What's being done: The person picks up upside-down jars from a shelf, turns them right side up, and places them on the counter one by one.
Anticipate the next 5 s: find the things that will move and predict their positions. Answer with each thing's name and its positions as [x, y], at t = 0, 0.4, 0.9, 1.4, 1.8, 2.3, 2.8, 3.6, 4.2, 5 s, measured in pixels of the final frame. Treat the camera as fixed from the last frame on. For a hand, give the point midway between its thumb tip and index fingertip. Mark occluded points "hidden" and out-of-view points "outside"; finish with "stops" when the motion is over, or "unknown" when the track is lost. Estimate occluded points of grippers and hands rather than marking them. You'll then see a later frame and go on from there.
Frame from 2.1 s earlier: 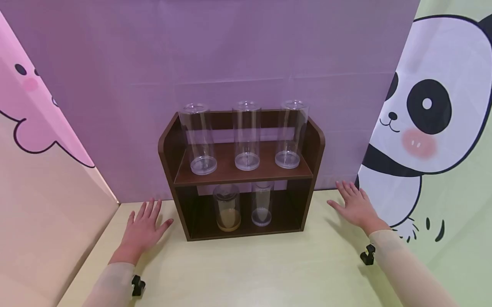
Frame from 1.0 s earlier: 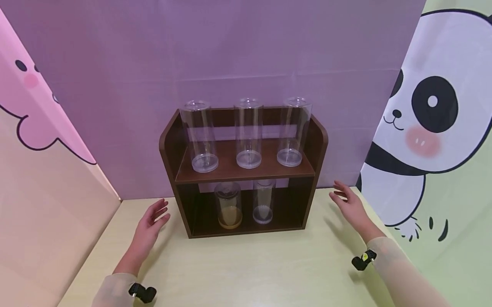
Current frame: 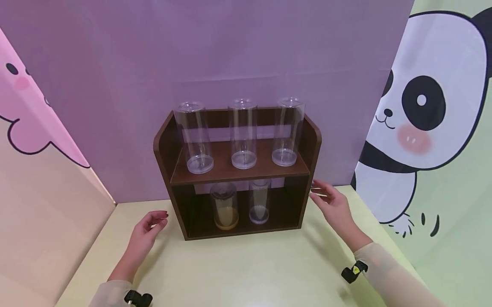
clear jar with yellow lid: [224, 207] [224, 207] [224, 207] [224, 207] [224, 207] [224, 207] [225, 207] [225, 207] [227, 213] [235, 228]
left hand: [163, 214] [162, 213] [156, 207] [170, 217] [202, 223] [211, 213] [217, 212] [220, 212] [222, 220] [228, 236]

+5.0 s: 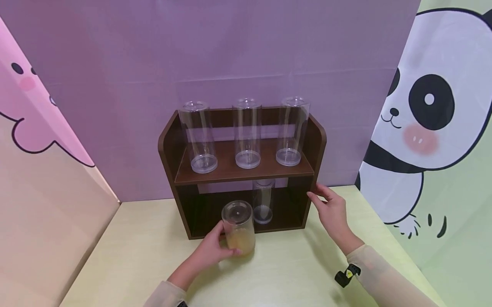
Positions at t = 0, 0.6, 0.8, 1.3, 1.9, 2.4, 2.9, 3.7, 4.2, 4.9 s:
clear jar with yellow lid: [239, 228] [239, 232] [240, 232] [246, 235] [252, 239] [252, 231] stops
left hand: [232, 236] [232, 240] [232, 240] [238, 242] [243, 244] [236, 240] [226, 231] [225, 225] [226, 218] [239, 212]
right hand: [301, 187] [303, 187] [305, 192] [263, 211] [242, 224] [249, 217] [262, 223] [264, 231] [260, 237] [251, 244]

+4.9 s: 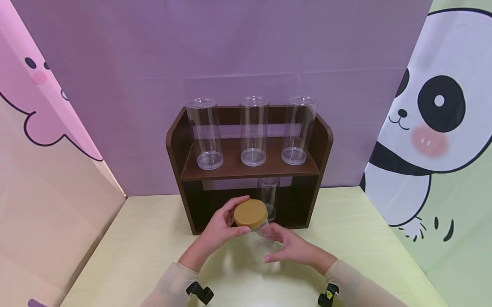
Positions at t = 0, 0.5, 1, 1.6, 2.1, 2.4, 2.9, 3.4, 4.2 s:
clear jar with yellow lid: [256, 230] [256, 230] [252, 231] [232, 229] [214, 232] [206, 233] [201, 233] stops
left hand: [243, 210] [249, 211] [246, 213] [224, 212] [207, 214] [199, 217] [193, 218] [189, 218] [187, 219]

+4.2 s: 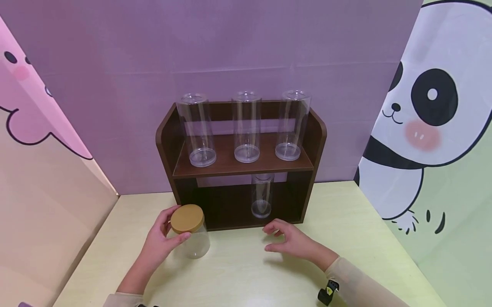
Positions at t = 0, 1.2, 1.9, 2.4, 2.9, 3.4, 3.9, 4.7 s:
slim clear jar with clear lid: [261, 195] [261, 195] [261, 195] [261, 195] [262, 195] [262, 195] [262, 197] [257, 219]
left hand: [180, 217] [166, 172] stops
right hand: [256, 238] [258, 237] [261, 226] [261, 208] [256, 201] [255, 200] [255, 203] [251, 226]

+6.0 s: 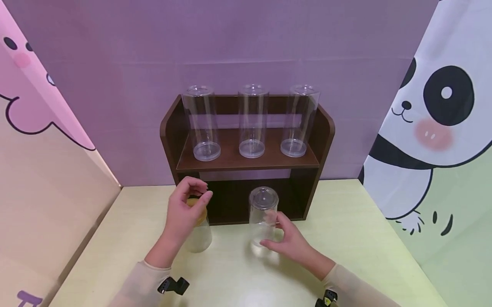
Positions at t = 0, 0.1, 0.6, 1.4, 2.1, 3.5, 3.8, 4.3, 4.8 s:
slim clear jar with clear lid: [263, 219] [261, 219] [254, 223] [253, 225] [265, 215] [269, 210] [271, 210] [274, 213] [269, 219]
left hand: [204, 189] [214, 193] [240, 205] [242, 208] [232, 212] [235, 212] [239, 218] [245, 227] [251, 236]
right hand: [255, 226] [254, 226] [247, 230] [249, 233] [272, 215] [288, 205] [292, 201] [288, 196] [271, 198]

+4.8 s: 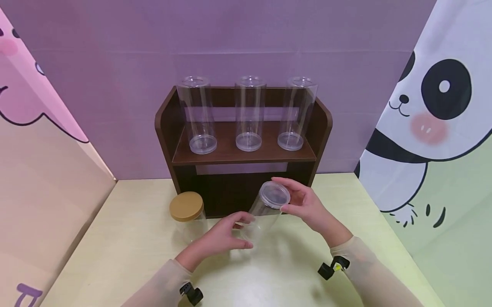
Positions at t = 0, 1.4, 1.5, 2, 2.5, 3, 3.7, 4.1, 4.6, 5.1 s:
slim clear jar with clear lid: [265, 212] [255, 215] [254, 215] [243, 211] [227, 208] [222, 210] stops
left hand: [248, 230] [239, 233] [235, 236] [221, 247] [214, 247] stops
right hand: [268, 192] [252, 195] [251, 194] [238, 192] [222, 189] [216, 192] [215, 194] [223, 194] [258, 198] [288, 192]

